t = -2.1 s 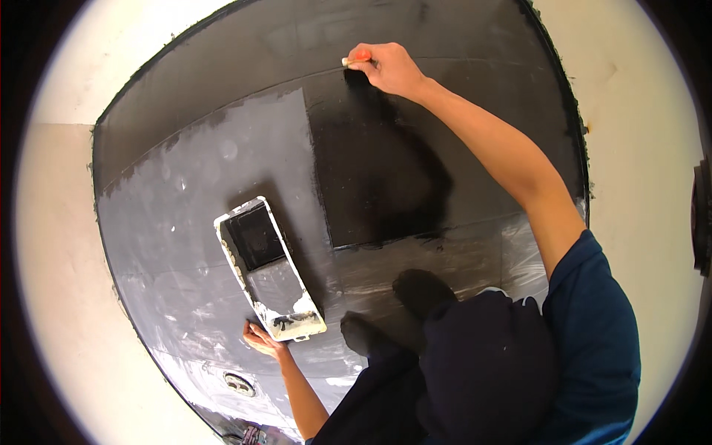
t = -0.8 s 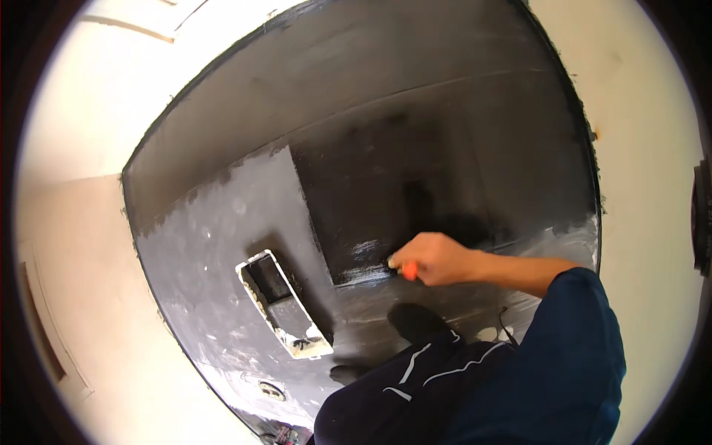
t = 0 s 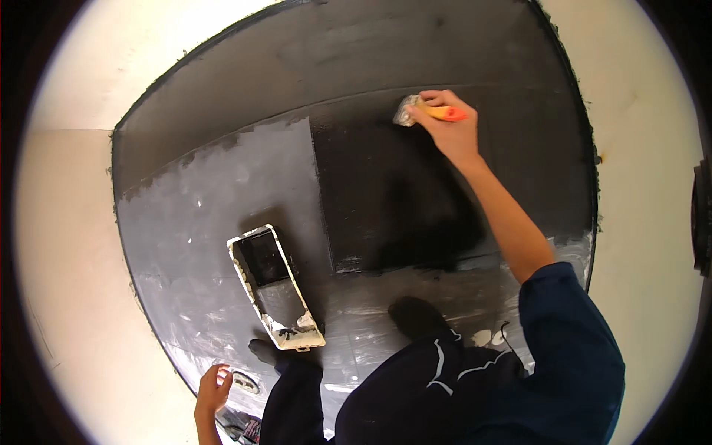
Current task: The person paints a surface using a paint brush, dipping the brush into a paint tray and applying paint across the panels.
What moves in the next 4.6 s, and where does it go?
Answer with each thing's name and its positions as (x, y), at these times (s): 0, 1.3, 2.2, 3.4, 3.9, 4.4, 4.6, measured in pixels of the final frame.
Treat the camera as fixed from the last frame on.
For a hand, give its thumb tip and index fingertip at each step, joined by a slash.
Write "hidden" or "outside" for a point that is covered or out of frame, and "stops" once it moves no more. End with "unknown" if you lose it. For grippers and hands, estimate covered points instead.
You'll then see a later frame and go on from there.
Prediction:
paint brush with orange-tipped handle: (426, 111) (380, 166) (461, 209) (363, 151) (345, 126) (359, 102) (357, 109)
white paint tray: (275, 289) (282, 290) (253, 274) (263, 285) stops
left hand: (231, 376)/(227, 368) (273, 318)/(282, 314) (233, 300)/(246, 294) (246, 313)/(255, 306) (244, 346)/(237, 332) (212, 324)/(210, 326) (218, 320)/(209, 318)
right hand: (414, 113)/(428, 113) (377, 162)/(402, 168) (471, 185)/(462, 199) (363, 117)/(372, 132) (335, 127)/(344, 127) (354, 112)/(354, 105) (361, 116)/(356, 109)

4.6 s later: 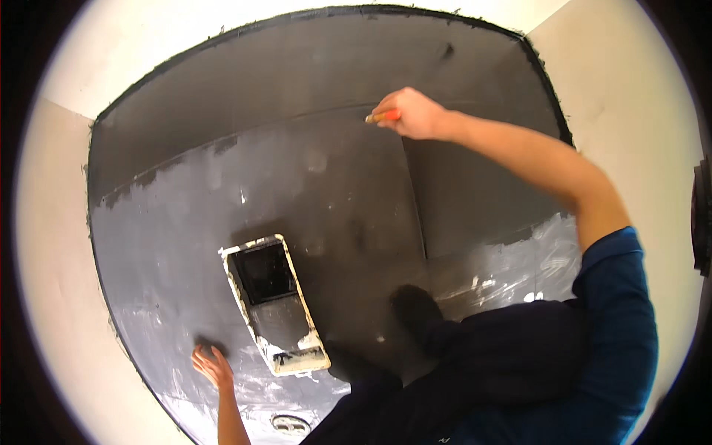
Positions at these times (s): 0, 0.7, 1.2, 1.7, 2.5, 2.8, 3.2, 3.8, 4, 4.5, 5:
paint brush with orange-tipped handle: (380, 117) (383, 158) (408, 133) (382, 133) (400, 211) (408, 155) (403, 236) (400, 203) (392, 156) (399, 193) (413, 247)
left hand: (214, 349)/(204, 348) (218, 338)/(200, 345) (220, 336)/(201, 343) (225, 337)/(202, 343) (224, 336)/(201, 344) (225, 336)/(203, 343) (226, 337)/(202, 343) (231, 337)/(205, 340) stops
right hand: (385, 125)/(378, 117) (390, 166)/(380, 155) (399, 134)/(399, 125) (382, 135)/(381, 122) (401, 214)/(404, 208) (404, 168)/(403, 159) (406, 245)/(401, 232) (404, 210)/(397, 202) (395, 165)/(384, 155) (407, 199)/(388, 186) (412, 258)/(399, 250)

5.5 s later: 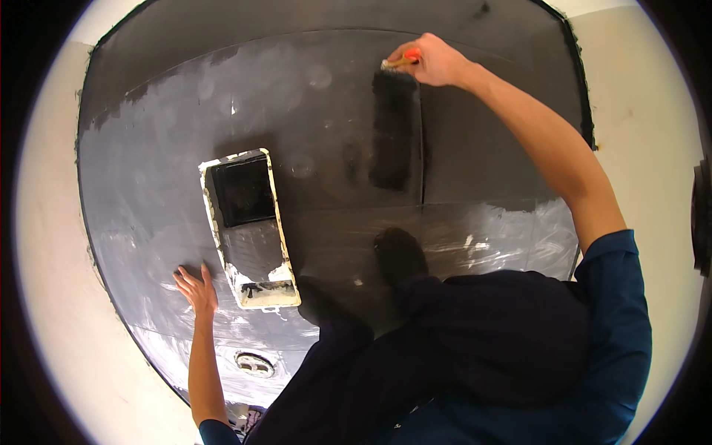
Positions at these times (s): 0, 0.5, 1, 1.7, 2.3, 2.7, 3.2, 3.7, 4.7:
paint brush with orange-tipped handle: (398, 62) (405, 58) (420, 206) (415, 76) (438, 64) (439, 161) (445, 186) (422, 79) (425, 206)
right hand: (399, 67)/(391, 60) (414, 63)/(398, 53) (423, 207)/(414, 194) (414, 79)/(416, 80) (430, 61)/(434, 62) (432, 156)/(431, 143) (439, 192)/(435, 180) (424, 84)/(413, 76) (431, 219)/(421, 209)

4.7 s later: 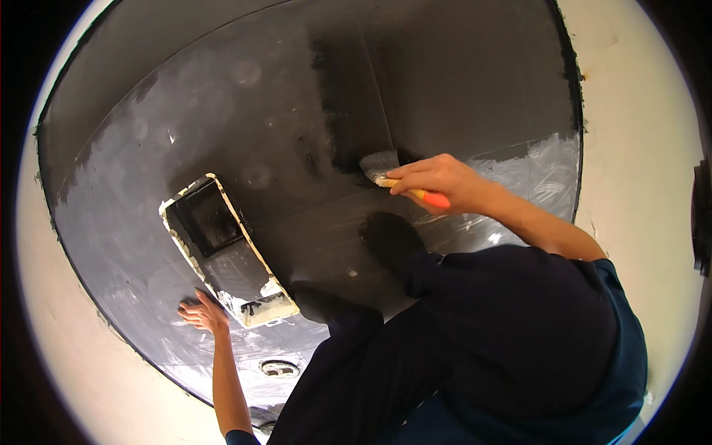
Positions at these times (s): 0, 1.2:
paint brush with orange-tipped handle: (402, 184) (371, 166)
right hand: (412, 196)/(398, 190) (381, 177)/(367, 172)

